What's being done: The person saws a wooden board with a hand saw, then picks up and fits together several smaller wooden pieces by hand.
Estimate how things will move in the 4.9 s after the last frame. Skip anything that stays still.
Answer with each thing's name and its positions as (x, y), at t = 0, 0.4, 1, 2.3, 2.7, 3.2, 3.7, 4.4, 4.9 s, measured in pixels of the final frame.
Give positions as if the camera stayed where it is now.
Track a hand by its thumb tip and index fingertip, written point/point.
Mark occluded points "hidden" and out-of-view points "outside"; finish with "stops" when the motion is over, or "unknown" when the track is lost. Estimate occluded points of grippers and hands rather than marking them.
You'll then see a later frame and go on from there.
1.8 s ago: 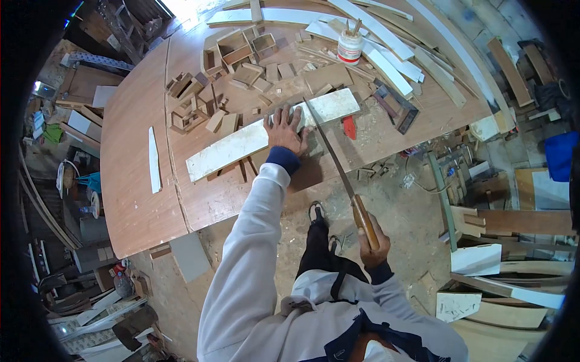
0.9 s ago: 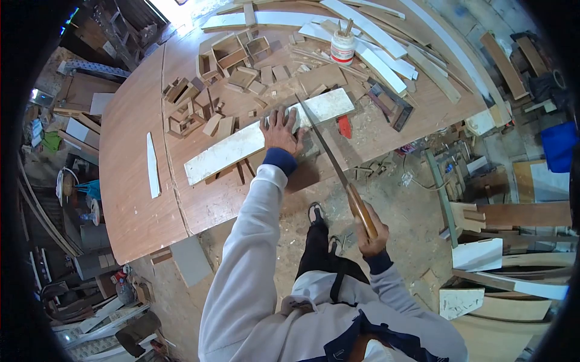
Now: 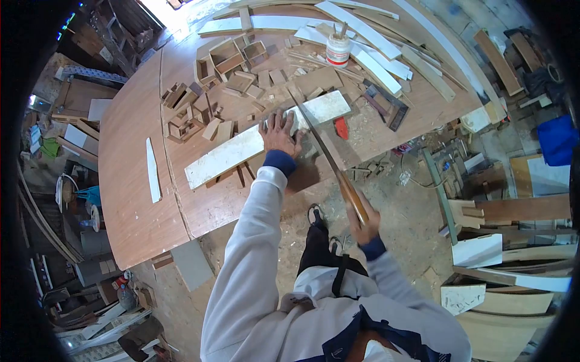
hand saw with wooden handle: (333, 165) (338, 172) (323, 146) (333, 97) (337, 94) (339, 96) stops
long white board: (241, 148) (241, 148) (241, 148) (222, 115) (237, 101) (305, 40) (412, 44) (404, 50) (404, 50)
small rectangular wooden panel with one white face: hidden hidden hidden (322, 113) (322, 113) (328, 111) (333, 110) (330, 113) (310, 98)
left hand: (301, 130)/(291, 111) (300, 131)/(290, 112) (299, 132)/(291, 112) (264, 122)/(261, 79) (284, 124)/(299, 85) (373, 111)/(395, 96) (322, 127)/(310, 98) (322, 132)/(313, 101) (305, 122)/(287, 89)
right hand: (349, 206)/(356, 186) (357, 217)/(363, 199) (342, 190)/(346, 172) (353, 141)/(351, 119) (355, 137)/(354, 115) (386, 113)/(383, 102) (437, 90)/(435, 89) (429, 91)/(440, 89) (362, 110)/(360, 100)

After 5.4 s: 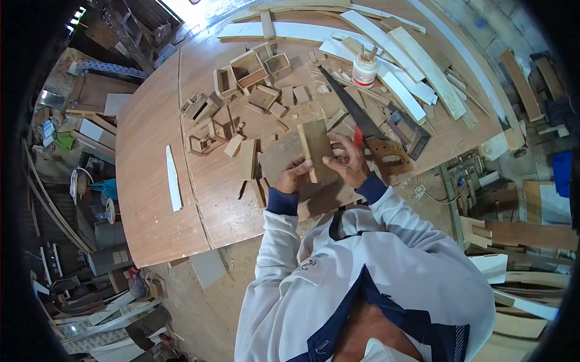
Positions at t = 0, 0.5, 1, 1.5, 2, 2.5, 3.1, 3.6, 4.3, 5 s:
small rectangular wooden panel with one white face: (316, 150) (307, 161) (301, 162) (307, 155) (314, 160) (311, 157) (303, 161) (302, 159) (289, 167) (289, 167)
left hand: (309, 159)/(318, 150) (295, 164)/(297, 159) (283, 167)/(280, 166) (312, 169)/(297, 149) (298, 164)/(310, 162) (299, 168)/(297, 162) (284, 181)/(270, 165) (291, 177)/(283, 170) (334, 165)/(330, 144) (326, 133)/(326, 120)
right hand: (325, 161)/(330, 136) (326, 169)/(327, 150) (347, 164)/(349, 169) (344, 158)/(340, 165) (340, 154)/(337, 149) (344, 167)/(342, 163) (341, 160)/(344, 156) (324, 157)/(328, 148) (322, 122)/(318, 121) (313, 121)/(323, 100)

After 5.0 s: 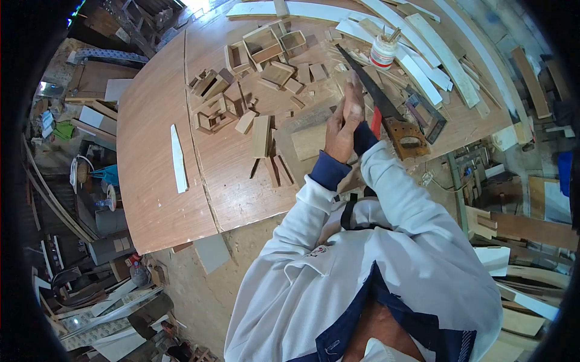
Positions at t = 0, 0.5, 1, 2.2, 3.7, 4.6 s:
small rectangular wooden panel with one white face: (311, 141) (314, 140) (314, 135) (319, 139) stops
oblong wooden block: (262, 137) (262, 137) (261, 130) (311, 122) (319, 120) (317, 120)
left hand: (354, 107)/(351, 95) (285, 151)/(280, 146) (266, 147)/(247, 140) (300, 139)/(297, 125) (308, 133)/(310, 119) (307, 132)/(307, 121)
right hand: (335, 97)/(345, 76) (331, 146)/(323, 120) (334, 146)/(321, 119) (330, 149)/(334, 102) (334, 149)/(341, 106) (333, 149)/(342, 108)

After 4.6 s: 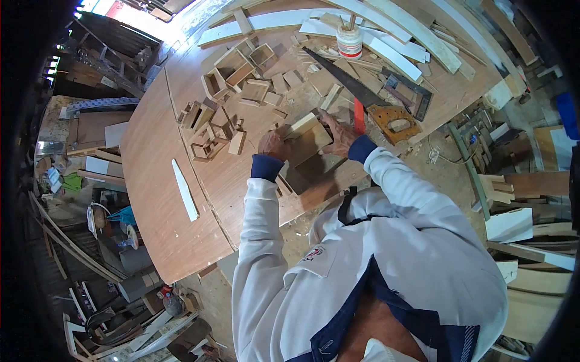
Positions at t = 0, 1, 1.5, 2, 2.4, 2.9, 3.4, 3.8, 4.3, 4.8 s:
oblong wooden block: (299, 127) (259, 124) (255, 129) stops
thin wooden strip: (330, 97) (328, 102) (297, 124) (302, 129) (300, 132) stops
left hand: (293, 141)/(290, 130) (262, 136)/(249, 125) (288, 150)/(273, 136) (293, 146)/(283, 129) (293, 142)/(292, 137) (288, 146)/(281, 137) stops
right hand: (322, 150)/(320, 109) (336, 100)/(329, 96) (308, 126)/(304, 117) (319, 130)/(313, 112) (318, 133)/(312, 121) stops

